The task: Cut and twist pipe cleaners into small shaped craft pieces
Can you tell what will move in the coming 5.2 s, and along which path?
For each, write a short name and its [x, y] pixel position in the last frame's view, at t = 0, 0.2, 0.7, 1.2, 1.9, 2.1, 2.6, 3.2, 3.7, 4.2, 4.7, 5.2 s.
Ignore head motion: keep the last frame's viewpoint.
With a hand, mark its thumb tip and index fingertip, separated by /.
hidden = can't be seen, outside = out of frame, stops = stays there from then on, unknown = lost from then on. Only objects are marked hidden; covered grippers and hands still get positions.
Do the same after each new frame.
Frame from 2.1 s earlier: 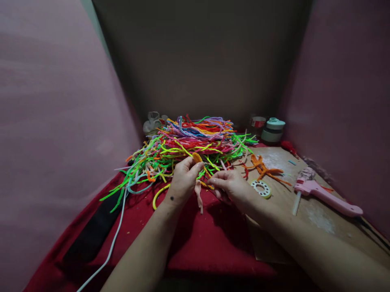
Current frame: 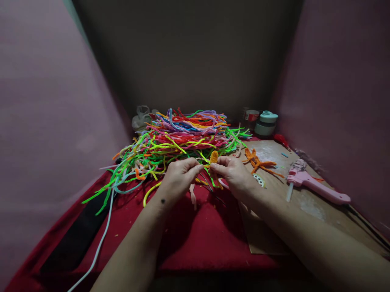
yellow-orange pipe cleaner petal piece: [213, 160] [214, 159] [202, 171] [202, 170] [211, 161] [214, 158] [218, 154] [214, 157] [212, 159] [202, 164] stops
left hand: [204, 167]/[197, 178] [196, 161]/[191, 173] [208, 172]/[204, 176] [201, 161]/[199, 170] [215, 173]/[212, 176] [215, 174]/[215, 175] [213, 171]/[209, 169] [207, 167]/[209, 167] [208, 166]/[204, 177] [204, 164]/[203, 167] [206, 167]/[203, 170] [205, 170]/[203, 172]
right hand: [209, 165]/[213, 169] [209, 165]/[212, 168] [202, 179]/[207, 183] [202, 176]/[207, 181] [209, 165]/[211, 167] [211, 163]/[213, 165] [213, 157]/[215, 163] [210, 161]/[214, 168] [208, 165]/[214, 171] [207, 175]/[207, 178] [207, 172]/[210, 179] [208, 169]/[208, 173]

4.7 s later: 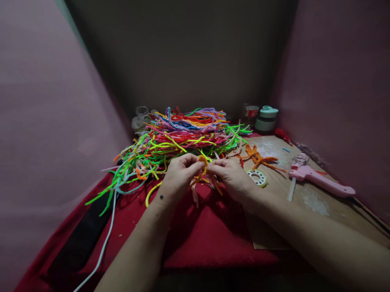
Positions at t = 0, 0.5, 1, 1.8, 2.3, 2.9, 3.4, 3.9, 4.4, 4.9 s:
left hand: [206, 164]/[204, 167] [205, 168]/[204, 170] [208, 169]/[206, 170] [205, 167]/[206, 168] [205, 167]/[207, 169] [208, 167]/[207, 170] [206, 171]/[203, 178] [207, 168]/[206, 170] [207, 169]/[207, 172] [207, 170]/[204, 175]
right hand: [207, 170]/[211, 176] [208, 166]/[208, 170] [209, 167]/[210, 173] [209, 170]/[211, 172] [209, 172]/[212, 172] [208, 172]/[210, 179] [208, 176]/[208, 180] [199, 176]/[206, 184] [200, 180]/[206, 185] [201, 180]/[206, 185]

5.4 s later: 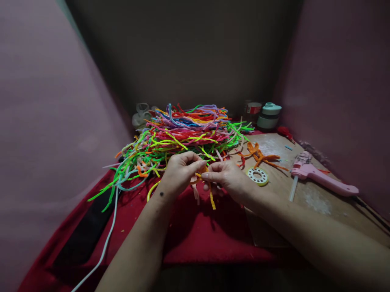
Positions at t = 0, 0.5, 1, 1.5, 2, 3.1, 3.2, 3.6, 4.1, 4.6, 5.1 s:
yellow-orange pipe cleaner petal piece: [201, 170] [201, 168] [210, 159] [219, 150] [219, 151] [214, 156] [215, 156] [214, 156] [216, 157] [212, 159] [217, 157]
left hand: [206, 162]/[204, 168] [207, 169]/[203, 175] [205, 163]/[203, 166] [191, 149]/[191, 154] [223, 169]/[216, 172] [215, 167]/[210, 166] [215, 166]/[209, 165] [213, 163]/[208, 164] [208, 165]/[211, 169] [208, 167]/[207, 171] [209, 166]/[207, 172]
right hand: [201, 176]/[208, 183] [200, 179]/[207, 185] [205, 164]/[213, 172] [213, 153]/[219, 160] [214, 153]/[218, 159] [209, 164]/[209, 165] [209, 164]/[210, 166] [210, 163]/[210, 164] [211, 164]/[216, 166] [210, 164]/[209, 167] [213, 164]/[218, 167]

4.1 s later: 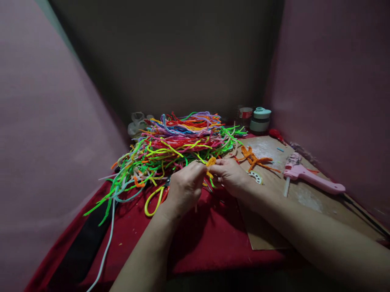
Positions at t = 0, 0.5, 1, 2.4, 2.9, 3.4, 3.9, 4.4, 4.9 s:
yellow-orange pipe cleaner petal piece: [211, 164] [207, 166] [212, 163] [209, 159] [204, 161] [202, 169] [198, 170] [196, 165] [193, 161]
left hand: [203, 173]/[207, 176] [203, 175]/[203, 178] [204, 173]/[203, 178] [212, 173]/[211, 179] [199, 170]/[201, 169] [202, 170]/[203, 177] [197, 166]/[199, 169] [201, 166]/[199, 171] [201, 165]/[198, 172]
right hand: [207, 171]/[211, 173] [205, 172]/[204, 175] [208, 171]/[213, 174] [207, 165]/[208, 164] [205, 169]/[205, 167] [202, 177]/[208, 183] [201, 179]/[207, 185] [199, 178]/[203, 186] [198, 181]/[199, 185]

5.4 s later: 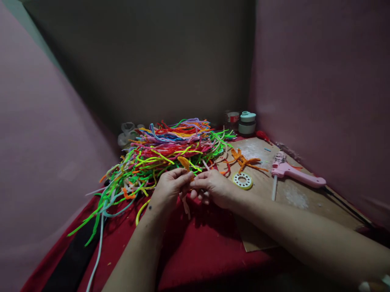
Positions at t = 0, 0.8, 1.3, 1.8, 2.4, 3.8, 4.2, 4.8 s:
yellow-orange pipe cleaner petal piece: [185, 165] [235, 149] [239, 152] [241, 151] [239, 153] [247, 137] [245, 144] [245, 144]
left hand: [195, 175]/[191, 180] [234, 157]/[228, 162] [239, 161]/[236, 161] [238, 158]/[237, 158] [233, 161]/[234, 159] [235, 141]/[240, 142] [235, 144]/[238, 146] [207, 163]/[210, 166]
right hand: [191, 187]/[191, 190] [191, 266]/[196, 259] [187, 260]/[188, 257] [190, 261]/[189, 258] [191, 264]/[191, 257] [194, 258]/[190, 250] [192, 263]/[193, 254] [191, 262]/[195, 255]

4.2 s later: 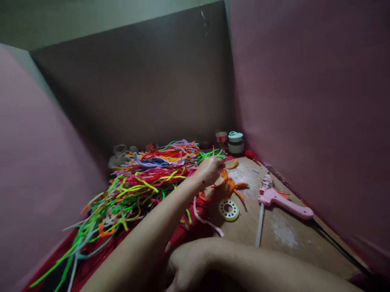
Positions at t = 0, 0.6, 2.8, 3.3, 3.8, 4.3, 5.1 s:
long orange pipe cleaner: hidden hidden [139, 125] [130, 116] [170, 183] [164, 192] [182, 244]
left hand: [222, 168]/[226, 170] [190, 193]/[195, 195] [130, 120]/[132, 116] [115, 127]/[114, 122] [155, 183]/[160, 180] [122, 195]/[129, 190] [131, 200]/[138, 195]
right hand: outside outside outside outside [187, 180]/[180, 179] [188, 182]/[185, 184] [171, 206]/[162, 214]

